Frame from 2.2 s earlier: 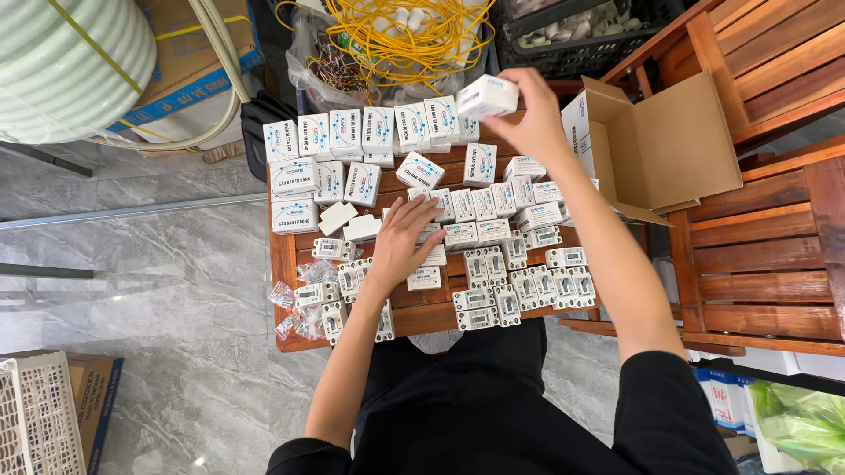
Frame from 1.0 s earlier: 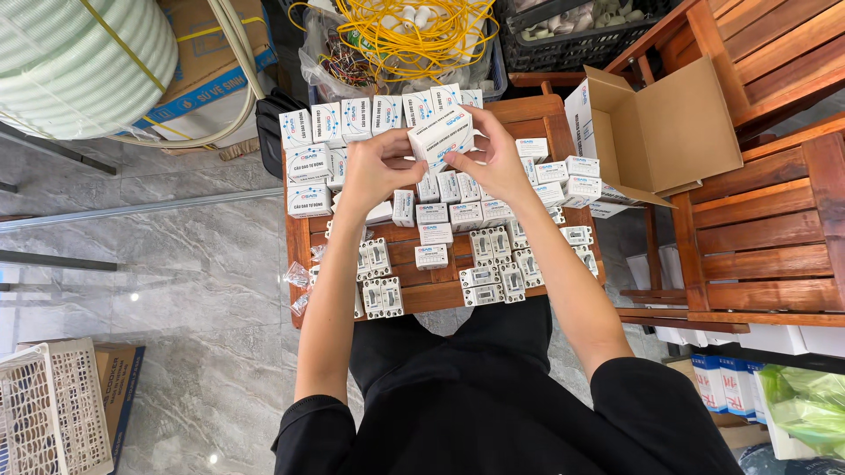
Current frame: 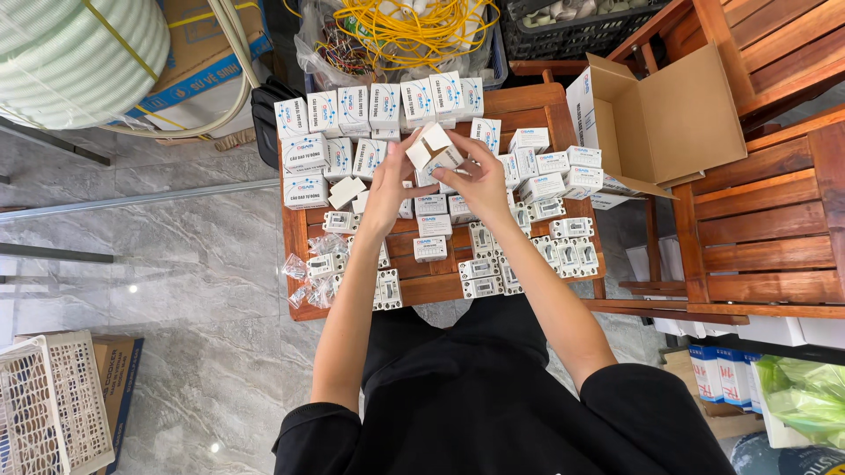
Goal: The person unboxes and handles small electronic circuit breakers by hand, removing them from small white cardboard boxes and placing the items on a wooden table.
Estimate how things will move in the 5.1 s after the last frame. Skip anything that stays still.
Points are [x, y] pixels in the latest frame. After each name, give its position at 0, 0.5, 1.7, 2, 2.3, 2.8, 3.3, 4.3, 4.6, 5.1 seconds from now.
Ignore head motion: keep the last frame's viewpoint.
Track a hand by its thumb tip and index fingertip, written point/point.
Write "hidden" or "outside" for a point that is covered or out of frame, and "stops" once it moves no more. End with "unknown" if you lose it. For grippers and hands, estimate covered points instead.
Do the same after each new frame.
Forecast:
small white cardboard box: [434, 153] [429, 151] [436, 156] [428, 153] [437, 151] [395, 208] [398, 214] [392, 217] [383, 209] [383, 209]
white circuit breaker: [501, 225] [501, 225] [501, 225] [501, 225] [501, 225] [501, 225] [501, 225] [504, 226] [492, 202] [446, 149]
left hand: [394, 141]/[425, 132] [430, 165]/[427, 136] [446, 180]/[427, 129] [429, 162]/[424, 125] [410, 169]/[406, 137] [409, 250]/[380, 213] [405, 248]/[389, 222] [411, 257]/[363, 208] [407, 227]/[399, 212] [431, 174]/[426, 155]
right hand: [434, 171]/[449, 133] [435, 168]/[444, 149] [470, 157]/[446, 142] [458, 162]/[446, 173] [472, 149]/[454, 157] [414, 185]/[403, 189] [456, 176]/[449, 166] [512, 223]/[510, 224] [511, 194]/[510, 194] [463, 147]/[450, 142]

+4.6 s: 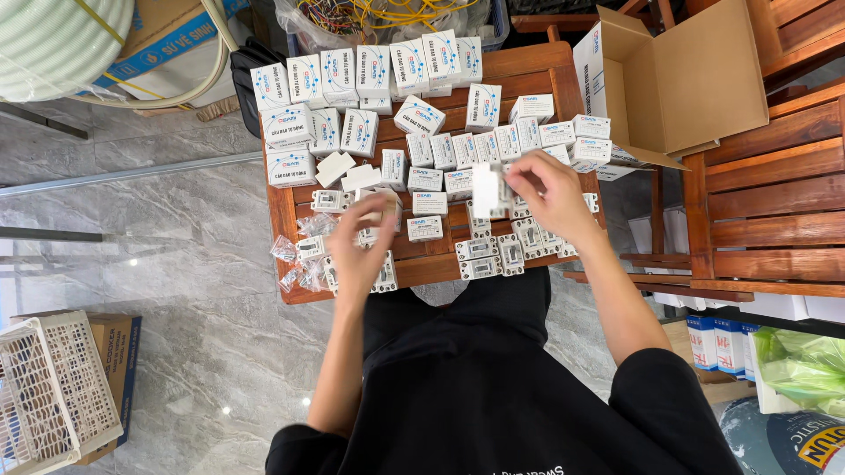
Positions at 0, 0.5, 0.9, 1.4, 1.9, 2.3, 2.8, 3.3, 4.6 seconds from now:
small white cardboard box: [379, 210] [379, 210] [379, 210] [379, 210] [379, 210] [379, 210] [379, 210] [377, 211] [418, 134]
white circuit breaker: [490, 191] [438, 134] [435, 119] [427, 119] [424, 122] [421, 129] [397, 153] [437, 129] [443, 128]
left hand: [399, 215]/[389, 199] [423, 156]/[418, 135] [426, 134]/[407, 118] [397, 130]/[398, 114] [402, 136]/[395, 135] [399, 141]/[379, 112] [373, 147]/[388, 120] [402, 231]/[372, 219] [433, 163]/[415, 108]
right hand: [511, 177]/[510, 176] [459, 125]/[444, 119] [439, 128]/[447, 106] [426, 138]/[443, 111] [428, 149]/[443, 125] [430, 154]/[441, 118] [413, 178]/[395, 171] [460, 131]/[451, 120] [459, 126]/[462, 111]

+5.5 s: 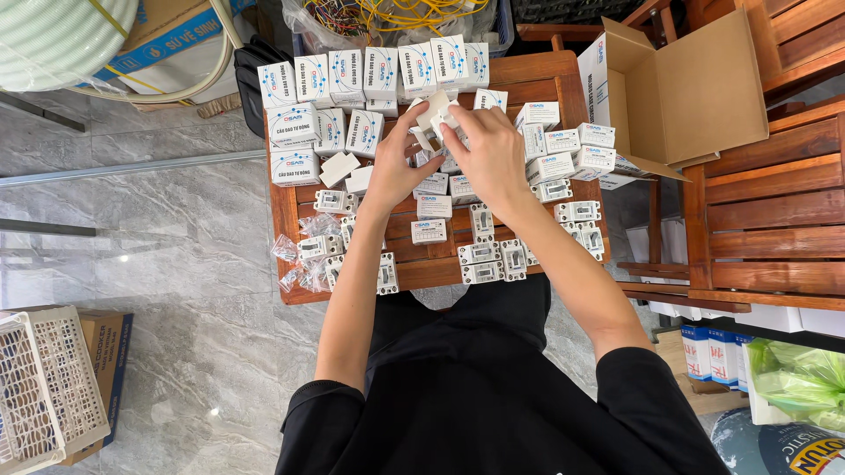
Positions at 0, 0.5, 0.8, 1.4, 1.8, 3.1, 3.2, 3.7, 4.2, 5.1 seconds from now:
small clear plastic bag of screws: [317, 226] [317, 226] [317, 226] [317, 226] hidden [384, 156] [402, 149] [437, 141] [441, 148] [447, 157]
left hand: [441, 161]/[427, 103] [443, 161]/[428, 105] [444, 160]/[430, 104] [444, 158]/[430, 105] [367, 168]/[368, 154] [392, 163]/[382, 159] [412, 154]/[399, 150] [439, 159]/[424, 130] [433, 158]/[432, 140] [435, 149]/[436, 145]
right hand: [446, 125]/[449, 112] [451, 130]/[456, 123] [450, 135]/[458, 126] [440, 138]/[443, 128] [436, 150]/[446, 126] [439, 146]/[449, 121] [443, 143]/[452, 122] [445, 148]/[442, 133] [452, 153]/[446, 134] [455, 147]/[448, 150]

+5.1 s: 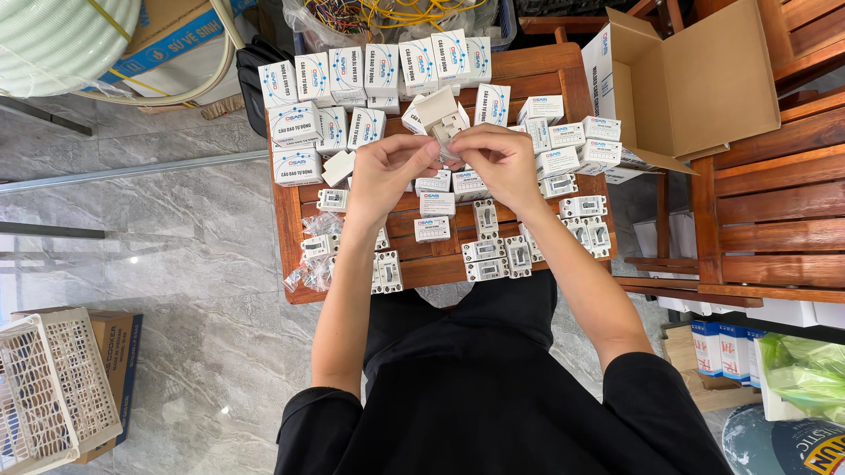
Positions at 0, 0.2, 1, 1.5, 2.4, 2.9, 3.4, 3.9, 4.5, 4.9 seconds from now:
small clear plastic bag of screws: [449, 154] [449, 151] [448, 131] hidden hidden hidden hidden hidden hidden hidden
left hand: [437, 147]/[437, 142] [436, 150]/[433, 140] [438, 150]/[428, 130] [438, 152]/[415, 140] [437, 150]/[418, 129] [436, 146]/[429, 117] [433, 145]/[440, 125] [433, 145]/[426, 128] [436, 144]/[428, 123] [433, 145]/[440, 138]
right hand: [457, 145]/[450, 148] [467, 136]/[455, 121] [457, 129]/[452, 116] [440, 129]/[439, 122] [435, 139]/[439, 137] [465, 124]/[462, 113] [467, 104]/[469, 98] [452, 137]/[452, 119] [457, 143]/[455, 128] [457, 141]/[453, 135]

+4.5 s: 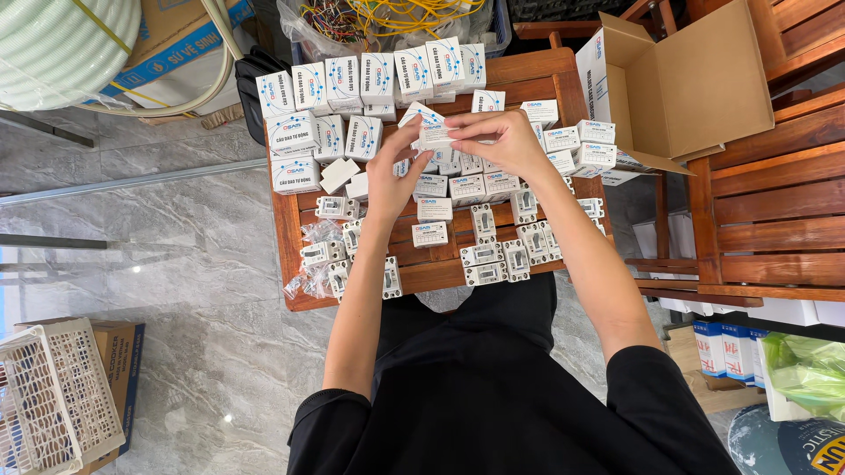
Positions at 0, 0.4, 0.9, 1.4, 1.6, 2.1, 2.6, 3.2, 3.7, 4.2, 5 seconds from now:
small white cardboard box: [436, 136] [435, 135] [434, 135] [437, 134] [437, 132] [439, 133] [437, 135] [441, 135] [416, 153] [389, 205] [399, 205]
left hand: [431, 150]/[423, 130] [428, 152]/[435, 144] [429, 153]/[435, 145] [429, 153]/[436, 148] [427, 152]/[436, 146] [426, 153]/[435, 149] [426, 153]/[431, 147] [440, 155]/[435, 149] [399, 198]/[367, 158] [370, 240]/[359, 214] [361, 224]/[360, 214]
right hand: [451, 149]/[450, 135] [451, 147]/[447, 141] [451, 145]/[449, 141] [454, 144]/[447, 148] [453, 147]/[443, 138] [450, 146]/[446, 143] [448, 166]/[451, 148] [455, 134]/[455, 108] [428, 164]/[422, 130] [399, 216]/[394, 192] [462, 96]/[496, 83]

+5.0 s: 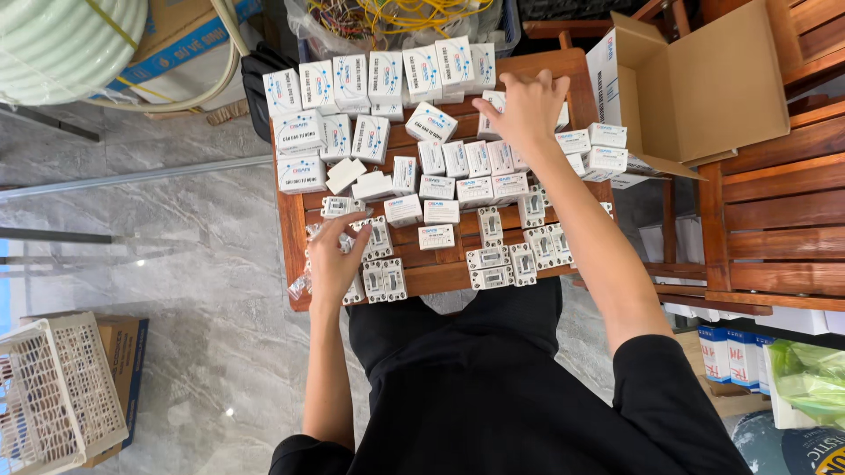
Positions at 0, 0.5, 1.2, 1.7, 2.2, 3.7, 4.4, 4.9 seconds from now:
small white cardboard box: [491, 113] [490, 104] [442, 130] [453, 135] [454, 146] [451, 139] [444, 140] [459, 137]
left hand: [368, 227]/[367, 217] [400, 205]/[399, 191] [436, 151]/[413, 122] [421, 157]/[417, 120] [431, 175]/[422, 138] [447, 153]/[411, 113] [452, 162]/[426, 111] [420, 152]/[436, 118]
right hand: [471, 98]/[506, 85] [480, 93]/[515, 96] [439, 160]/[472, 88] [455, 156]/[468, 104] [454, 166]/[464, 115] [444, 161]/[467, 116] [461, 150]/[463, 116] [488, 129]/[479, 109]

